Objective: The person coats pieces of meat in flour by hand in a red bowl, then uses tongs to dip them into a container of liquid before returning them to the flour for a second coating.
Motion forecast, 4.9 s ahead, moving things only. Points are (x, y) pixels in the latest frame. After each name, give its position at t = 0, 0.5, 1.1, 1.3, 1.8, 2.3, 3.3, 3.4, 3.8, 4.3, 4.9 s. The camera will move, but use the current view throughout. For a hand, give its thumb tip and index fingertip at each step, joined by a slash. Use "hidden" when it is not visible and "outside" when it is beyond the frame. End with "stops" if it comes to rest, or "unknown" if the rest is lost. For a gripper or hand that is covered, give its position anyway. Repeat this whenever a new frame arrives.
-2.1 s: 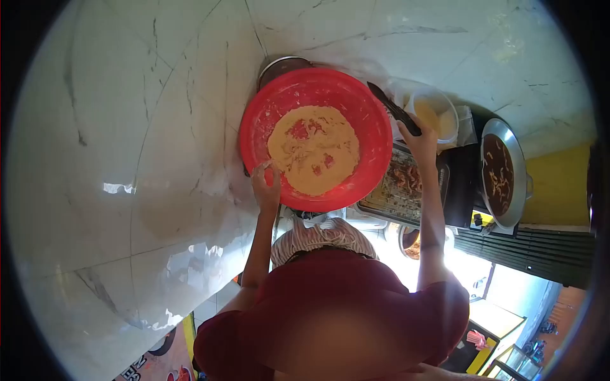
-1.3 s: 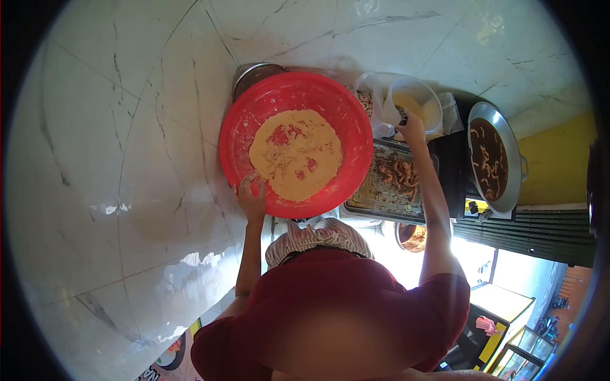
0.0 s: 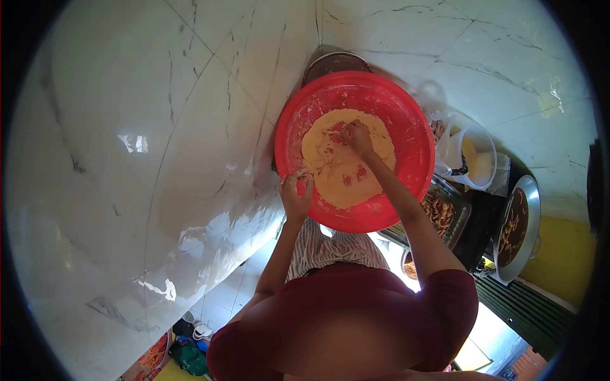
right hand: (342, 134)/(343, 133) (321, 180)/(314, 163) (323, 177)/(313, 164) (328, 167)/(320, 163) (325, 175)/(313, 173) (332, 164)/(318, 158) (332, 149)/(325, 141) (334, 151)/(327, 142) (345, 164)/(341, 153) (327, 166)/(325, 153) (347, 183)/(350, 169)

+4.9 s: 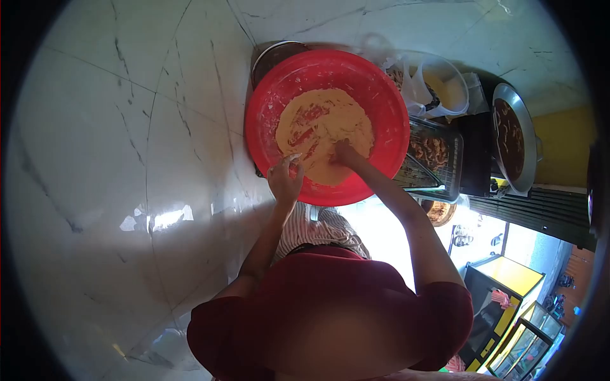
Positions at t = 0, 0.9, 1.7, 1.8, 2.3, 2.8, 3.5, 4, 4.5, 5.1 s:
long curved floured meat strip: hidden hidden hidden hidden hidden hidden (321, 115) (327, 135) stops
left hand: (299, 164)/(296, 155) (295, 162)/(293, 156) (297, 163)/(293, 156) (298, 163)/(293, 155) (315, 124)/(296, 107) (330, 123)/(328, 117) (323, 115)/(318, 118) (322, 133)/(325, 133) (324, 136)/(324, 133) (326, 138)/(329, 138)
right hand: (333, 161)/(331, 146) (309, 159)/(298, 148) (305, 140)/(297, 129) (306, 144)/(297, 136) (350, 130)/(348, 122) (360, 132)/(364, 132) (349, 122)/(351, 121) (331, 127)/(321, 126) (336, 125)/(326, 128) (336, 129)/(333, 126)

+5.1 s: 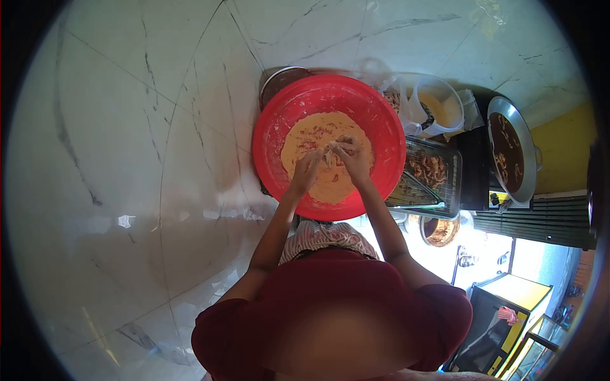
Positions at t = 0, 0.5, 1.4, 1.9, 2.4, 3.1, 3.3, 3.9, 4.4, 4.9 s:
long curved floured meat strip: (328, 152) (330, 151) (329, 152) (330, 150) (329, 151) (330, 154) (328, 156) (338, 150) (353, 107) (355, 95)
left hand: (324, 154)/(327, 155) (328, 157)/(330, 158) (327, 155)/(331, 153) (329, 157)/(331, 156) (326, 158)/(329, 158) (326, 168)/(327, 166) (326, 166)/(326, 166) (323, 167)/(322, 164) (292, 123)/(285, 104) (292, 96)/(276, 89)
right hand: (334, 146)/(331, 144) (337, 148)/(331, 149) (335, 146)/(330, 148) (333, 148)/(328, 151) (333, 150)/(327, 151) (333, 154)/(328, 153) (332, 156)/(328, 156) (340, 148)/(340, 150) (356, 108)/(359, 103) (356, 94)/(356, 93)

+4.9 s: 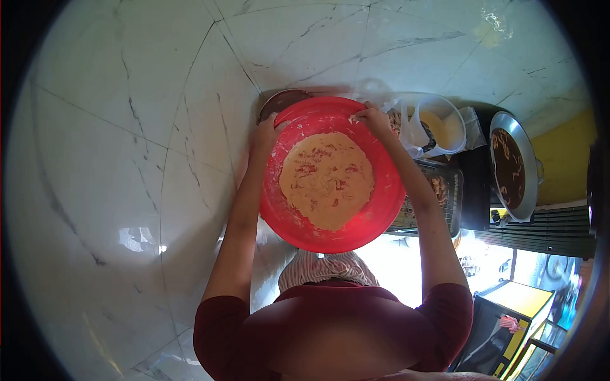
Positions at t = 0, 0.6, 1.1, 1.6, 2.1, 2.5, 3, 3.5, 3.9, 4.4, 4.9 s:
large red plastic bowl: (331, 175) (324, 153) (327, 160) (326, 166) (326, 180) (328, 181) stops
long curved floured meat strip: (355, 118) (365, 103) (358, 109) (355, 110) (351, 122) (327, 140) (326, 148) stops
left hand: (289, 122)/(273, 114) (263, 114)/(249, 103) (265, 118)/(254, 109) (269, 117)/(254, 109) (284, 124)/(272, 118) (285, 134)/(273, 118) (280, 150)/(266, 135) (325, 260)/(322, 243) (323, 266)/(331, 251) (330, 263)/(335, 243) (324, 207)/(327, 207)
right hand: (356, 118)/(355, 117) (372, 104)/(369, 98) (367, 111)/(365, 105) (363, 110)/(363, 104) (354, 121)/(355, 119) (333, 142)/(336, 138) (343, 149)/(343, 143) (332, 201)/(328, 195) (331, 220)/(334, 208) (333, 218)/(336, 210) (335, 211)/(334, 206)

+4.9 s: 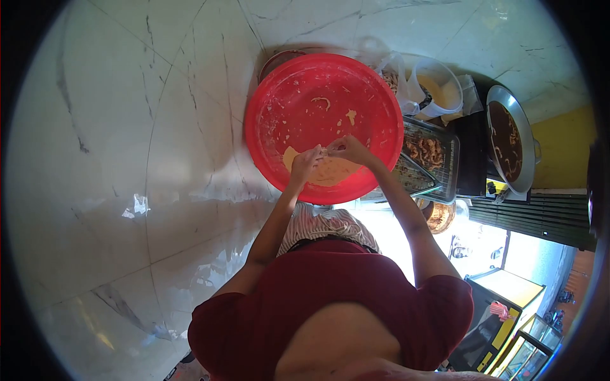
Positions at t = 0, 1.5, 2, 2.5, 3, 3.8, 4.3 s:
short floured meat strip: (323, 153) (324, 137) (325, 140) (321, 144) (305, 113) stops
left hand: (318, 148)/(321, 151) (325, 147)/(328, 148) (325, 149)/(327, 150) (321, 160)/(321, 157) (299, 156)/(299, 148) (306, 157)/(306, 151) (325, 162)/(324, 157)
right hand: (330, 155)/(328, 150) (330, 135)/(324, 141) (327, 139)/(321, 145) (324, 144)/(319, 146) (323, 118)/(328, 112) (340, 170)/(343, 163) (332, 150)/(329, 150)

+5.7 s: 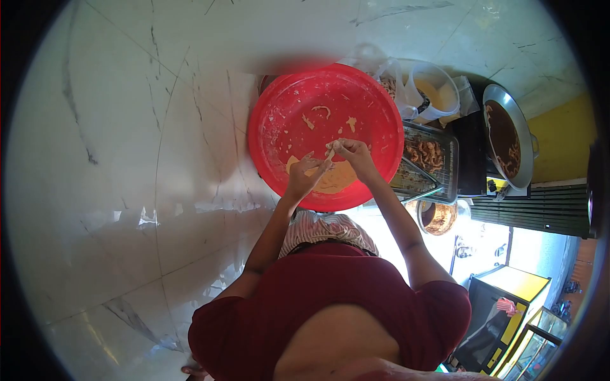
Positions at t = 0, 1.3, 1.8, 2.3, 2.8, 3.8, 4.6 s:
small floured meat strip: (330, 152) (332, 114) stops
folded floured meat strip: hidden hidden hidden hidden (330, 169) (321, 153) (327, 154)
left hand: (328, 167)/(330, 164) (290, 165)/(298, 164) (293, 164)/(300, 163) (293, 163)/(301, 162) (323, 171)/(321, 167) (316, 167)/(314, 157) (321, 157)/(327, 157)
right hand: (335, 145)/(328, 146) (327, 177)/(325, 171) (328, 175)/(327, 167) (334, 173)/(333, 164) (334, 170)/(335, 167) (327, 151)/(322, 149) (332, 148)/(322, 147)

